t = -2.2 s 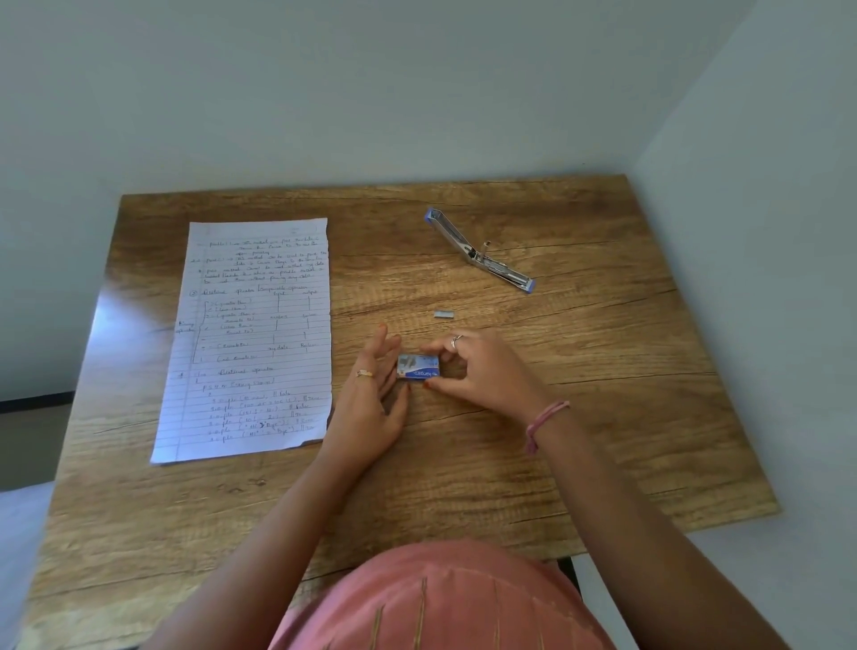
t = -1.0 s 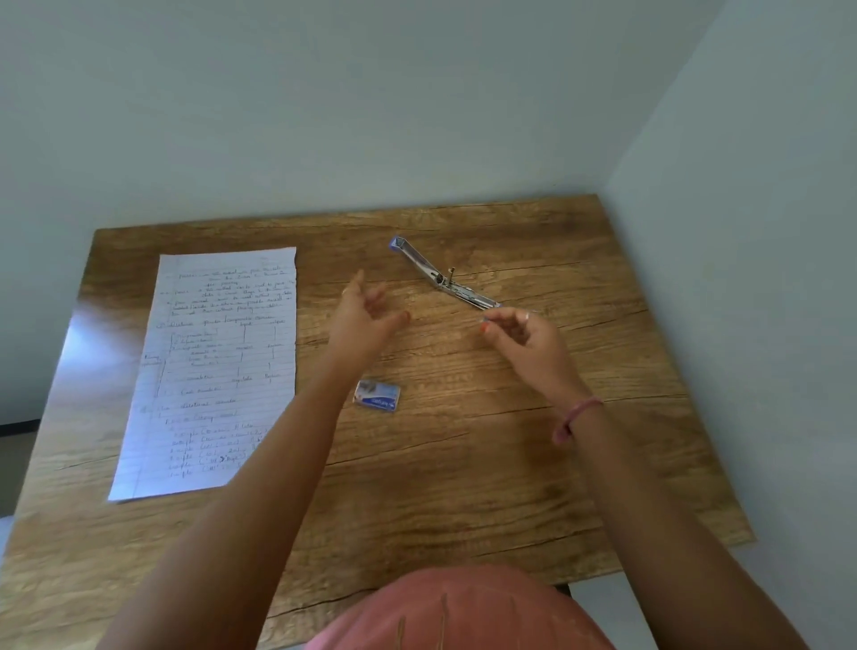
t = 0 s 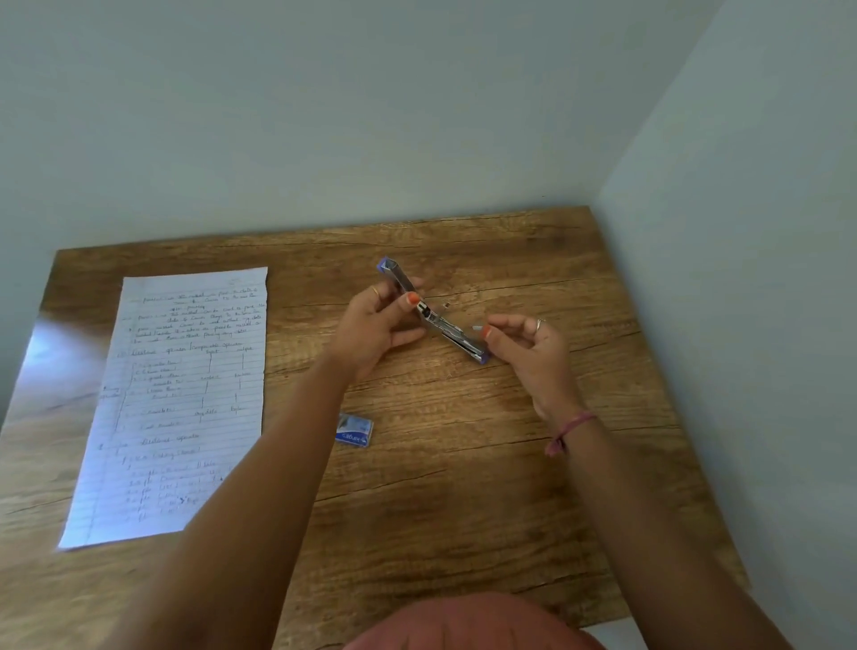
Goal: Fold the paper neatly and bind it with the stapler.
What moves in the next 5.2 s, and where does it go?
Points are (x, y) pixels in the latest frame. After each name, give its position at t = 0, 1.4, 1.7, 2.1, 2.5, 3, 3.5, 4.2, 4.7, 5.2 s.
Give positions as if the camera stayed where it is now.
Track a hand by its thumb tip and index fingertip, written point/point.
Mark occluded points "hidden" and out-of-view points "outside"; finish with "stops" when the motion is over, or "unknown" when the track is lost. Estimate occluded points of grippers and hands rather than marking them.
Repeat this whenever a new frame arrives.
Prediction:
strip of staples: (478, 327) (435, 370) (436, 372) hidden hidden hidden hidden hidden hidden hidden
blue and silver stapler: (427, 314) (404, 360) (400, 359) (403, 361) (402, 359) (402, 362) (424, 377) (411, 378) (419, 357) (407, 346)
left hand: (415, 299)/(423, 285) (384, 345)/(391, 320) (376, 341)/(386, 318) (380, 340)/(392, 316) (377, 339)/(389, 315) (377, 341)/(387, 320) (420, 377)/(424, 365) (400, 367)/(407, 340) (419, 333)/(426, 303) (393, 314)/(401, 283)
right hand: (484, 332)/(487, 319) (446, 381)/(446, 360) (457, 389)/(452, 359) (479, 367)/(429, 362) (498, 367)/(443, 372) (462, 421)/(463, 367) (458, 401)/(464, 358) (448, 402)/(448, 365) (447, 383)/(441, 362) (466, 386)/(446, 335)

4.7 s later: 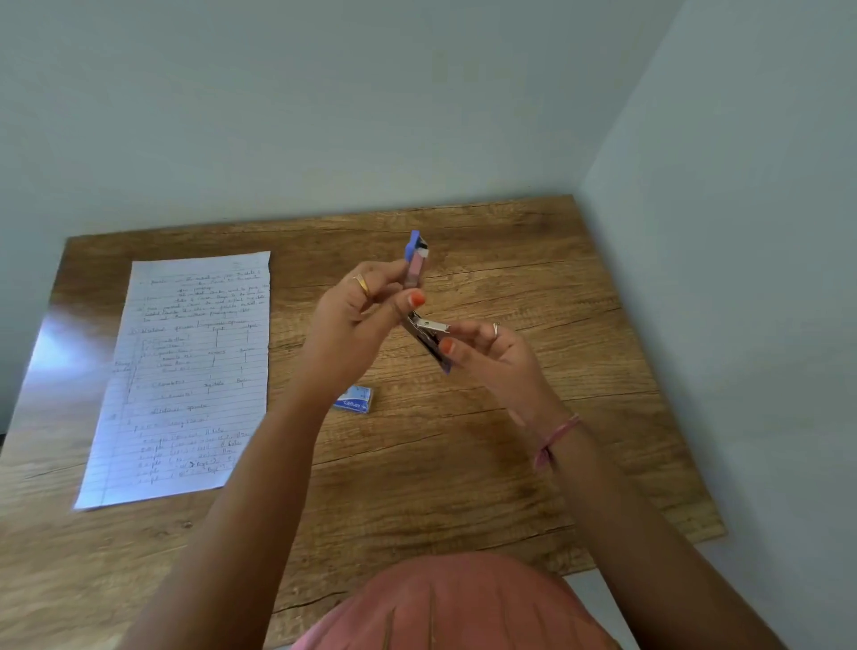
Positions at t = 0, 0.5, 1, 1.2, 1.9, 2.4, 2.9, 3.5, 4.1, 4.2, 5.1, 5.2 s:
blue and silver stapler: (416, 315) (405, 306) (403, 306) (402, 306) (406, 303) (397, 316) (442, 325) (462, 341) (453, 355) (451, 361) (422, 372) (416, 373)
left hand: (416, 293)/(422, 266) (391, 279)/(398, 251) (383, 279)/(392, 258) (381, 277)/(390, 257) (386, 271)/(394, 242) (379, 296)/(384, 269) (439, 343)/(441, 319) (457, 370)/(454, 344) (440, 365)/(444, 350) (437, 360)/(443, 347) (398, 380)/(404, 364) (380, 384)/(383, 367)
right hand: (442, 343)/(436, 325) (459, 346)/(440, 296) (447, 378)/(435, 323) (452, 380)/(445, 312) (449, 375)/(433, 336) (458, 363)/(472, 299) (462, 329)/(462, 300) (443, 328)/(437, 338) (434, 351)/(438, 358) (432, 358)/(433, 360) (397, 377)/(406, 376) (387, 378)/(399, 373)

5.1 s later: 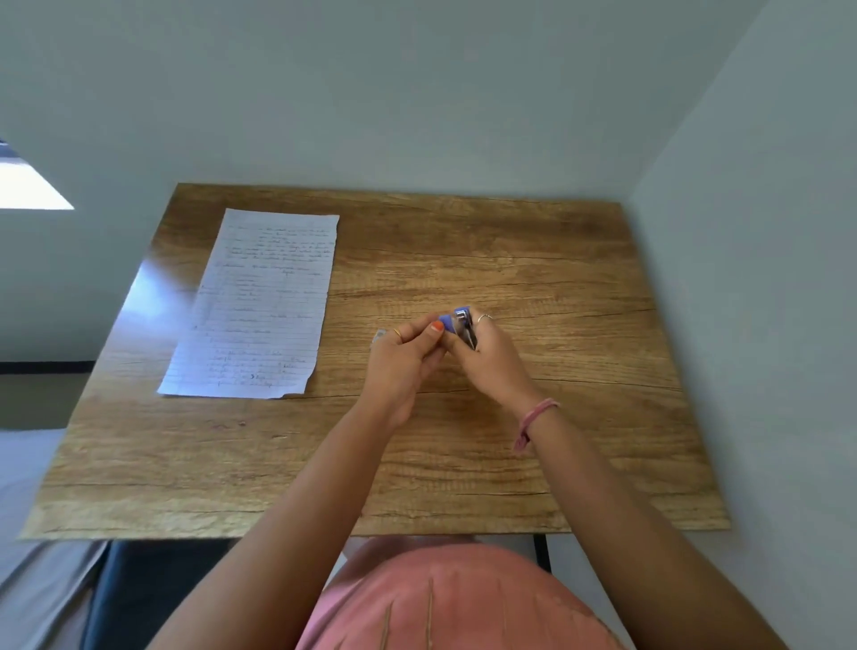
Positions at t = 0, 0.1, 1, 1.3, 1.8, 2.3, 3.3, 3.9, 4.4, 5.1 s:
blue and silver stapler: (461, 327) (455, 327) (421, 306) (401, 297) (337, 279) (334, 282) (497, 311) (532, 332) (534, 327) (538, 296)
handwritten lined paper: (261, 302) (261, 302) (261, 302) (261, 301) (271, 301) (263, 300) (397, 315) (436, 369) (437, 361) (432, 371)
left hand: (439, 328)/(446, 317) (424, 329)/(427, 317) (251, 351)/(184, 339) (228, 325)/(151, 322) (235, 292)/(197, 291) (226, 289)/(228, 287) (337, 310)/(354, 301) (375, 311)/(394, 308) (398, 303)/(394, 292) (402, 319)/(395, 300)
right hand: (438, 328)/(445, 331) (430, 327)/(439, 327) (391, 287)/(402, 285) (371, 294)/(378, 284) (306, 292)/(326, 280) (302, 295)/(324, 283) (452, 325)/(464, 305) (494, 325)/(494, 321) (498, 316)/(503, 315) (496, 293)/(493, 290)

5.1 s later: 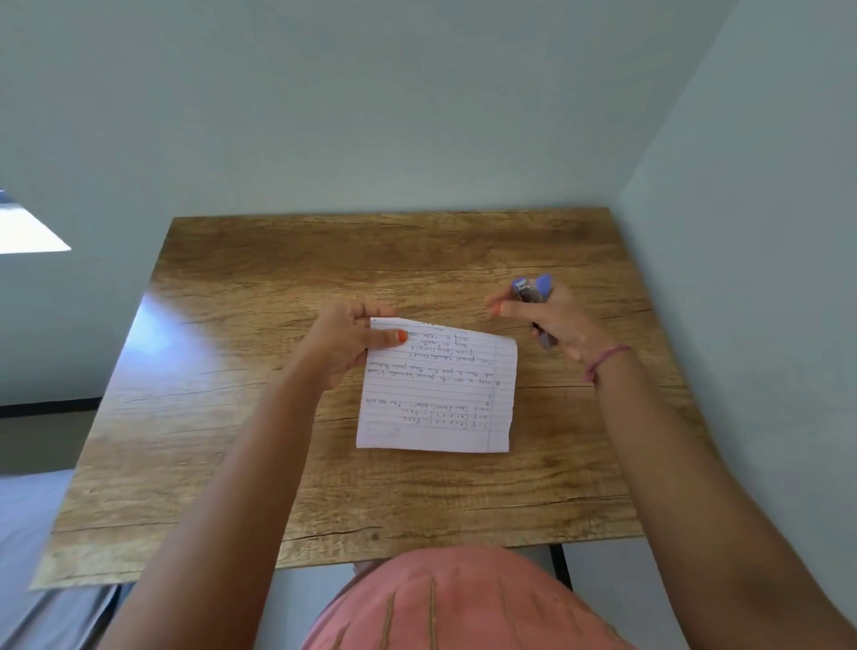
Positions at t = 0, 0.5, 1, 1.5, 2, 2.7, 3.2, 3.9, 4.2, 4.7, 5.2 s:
blue and silver stapler: (537, 306) (460, 309) (475, 311) (495, 320) (531, 330) (500, 316) (522, 292) (492, 321) (477, 344) (470, 341) (463, 334)
handwritten lined paper: (438, 387) (452, 400) (438, 395) (434, 388) (419, 361) (427, 352) (452, 240) (408, 241) (426, 241) (434, 242) (456, 271)
left hand: (404, 338)/(396, 319) (424, 348)/(416, 329) (416, 308)/(406, 320) (426, 316)/(411, 322) (406, 296)/(398, 301) (430, 276)/(421, 276) (397, 284)/(397, 293) (425, 292)/(412, 258) (431, 293)/(420, 259) (437, 288)/(429, 252) (473, 317)/(408, 249)
right hand: (495, 306)/(492, 303) (424, 335)/(430, 329) (437, 331)/(449, 328) (457, 336)/(470, 331) (489, 339)/(497, 338) (461, 331)/(463, 325) (485, 257)/(483, 258) (509, 247)/(440, 284) (476, 289)/(440, 303) (459, 303)/(444, 321) (449, 305)/(450, 308)

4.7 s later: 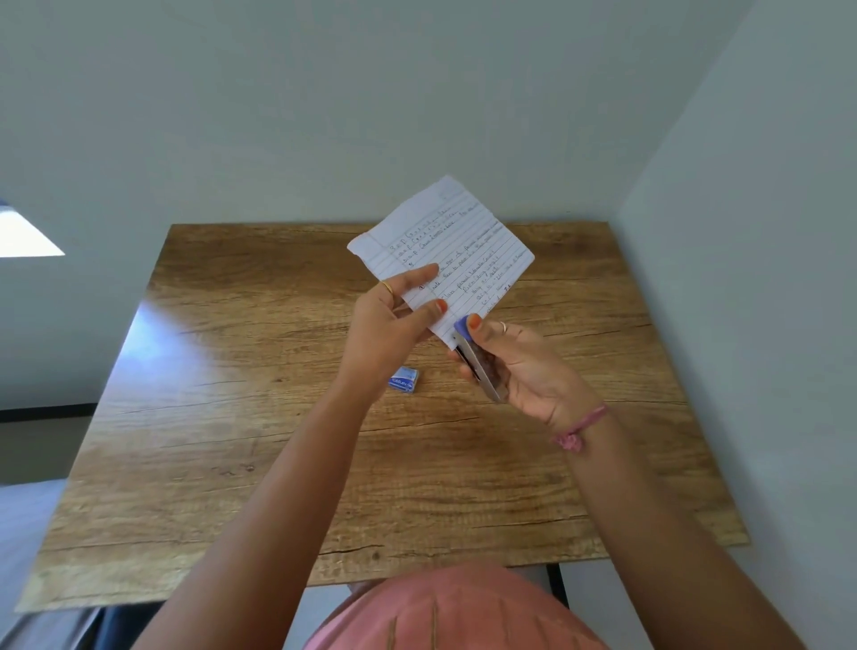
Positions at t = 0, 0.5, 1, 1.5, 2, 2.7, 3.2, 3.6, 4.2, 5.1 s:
blue and silver stapler: (478, 358) (471, 351) (469, 348) (482, 337) (482, 342) (475, 342) (479, 355) (485, 363) (501, 371) (501, 371)
handwritten lined paper: (442, 257) (464, 287) (464, 283) (460, 279) (459, 275) (475, 290) (463, 286) (413, 255) (420, 264) (446, 338)
left hand: (443, 304)/(437, 267) (480, 334)/(414, 263) (460, 305)/(443, 274) (430, 300)/(440, 281) (385, 268)/(340, 258) (484, 313)/(478, 294) (428, 285)/(434, 281) (409, 283)/(397, 257) (418, 297)/(406, 265) (390, 323)/(407, 311)
right hand: (467, 319)/(450, 337) (455, 321)/(458, 325) (452, 310)/(438, 314) (476, 300)/(459, 310) (478, 304)/(459, 309) (469, 306)/(462, 308) (467, 323)/(457, 327) (464, 368)/(472, 340) (485, 285)/(469, 290) (498, 329)/(486, 316)

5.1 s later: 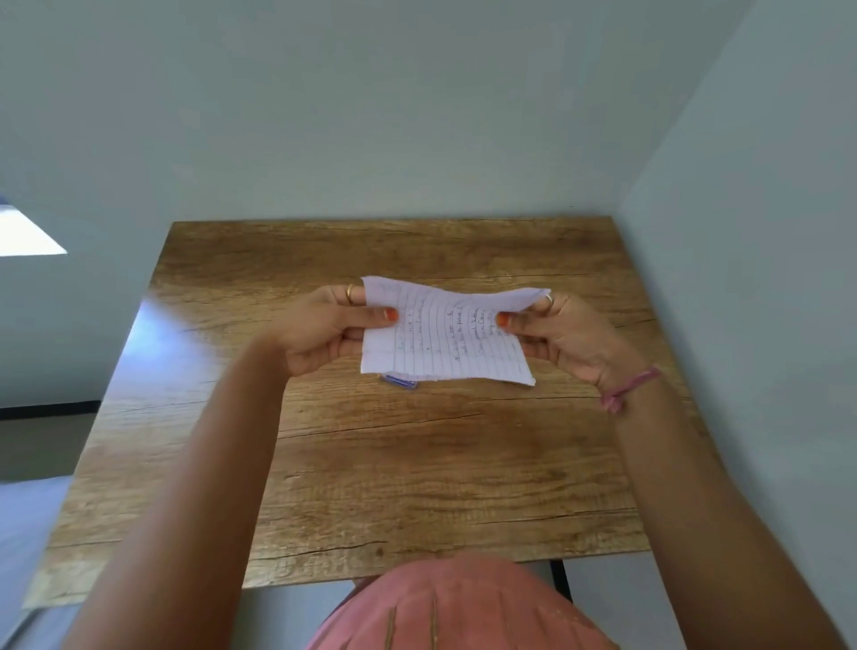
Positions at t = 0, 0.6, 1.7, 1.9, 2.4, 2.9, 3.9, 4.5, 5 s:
handwritten lined paper: (449, 334) (443, 321) (459, 279) (459, 280) (465, 269) (482, 259) (490, 249) (428, 258) (455, 268)
left hand: (391, 319)/(409, 307) (371, 288)/(397, 279) (489, 325)/(482, 324) (496, 338)/(485, 326) (475, 339)/(471, 318) (451, 332)/(451, 309) (458, 325)/(461, 325) (405, 323)/(407, 321) (417, 312)/(422, 322)
right hand: (501, 325)/(489, 311) (509, 309)/(499, 308) (533, 284)/(513, 281) (533, 285)/(513, 282) (529, 304)/(508, 304) (504, 328)/(490, 320) (484, 299)/(473, 296) (548, 271)/(523, 282) (438, 314)/(436, 314)

